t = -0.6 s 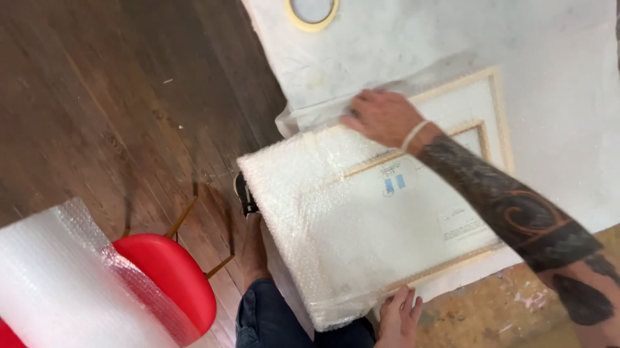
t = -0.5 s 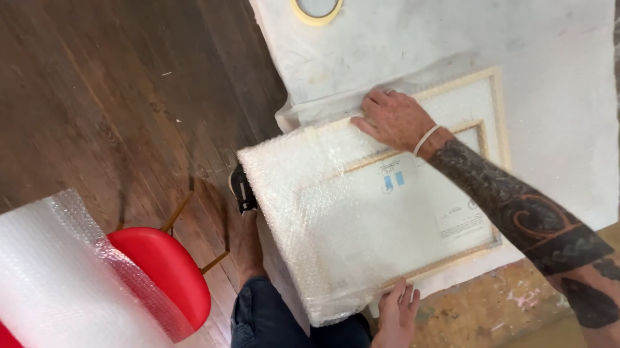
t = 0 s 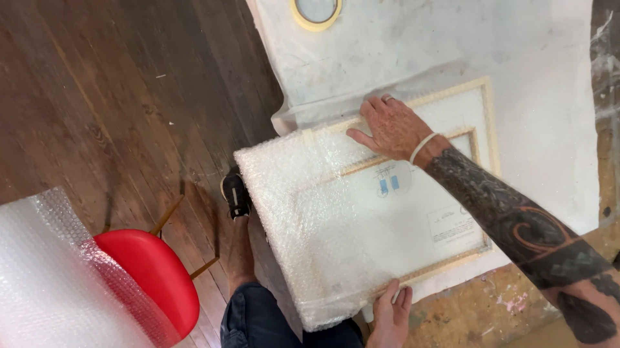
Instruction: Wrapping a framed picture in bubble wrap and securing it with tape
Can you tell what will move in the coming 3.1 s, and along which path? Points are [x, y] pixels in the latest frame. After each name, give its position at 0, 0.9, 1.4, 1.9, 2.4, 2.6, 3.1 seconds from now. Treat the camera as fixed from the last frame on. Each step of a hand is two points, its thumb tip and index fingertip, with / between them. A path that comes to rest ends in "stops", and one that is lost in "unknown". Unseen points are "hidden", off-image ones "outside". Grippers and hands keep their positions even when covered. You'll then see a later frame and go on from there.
bubble-wrapped framed picture: [372, 201] [383, 206] [467, 259] hidden [521, 247] [398, 214] [410, 183]
left hand: [394, 281]/[391, 279] [392, 283]/[390, 286] [325, 288]/[323, 274] unknown
right hand: [349, 132]/[369, 119] [373, 153]/[393, 130] outside unknown

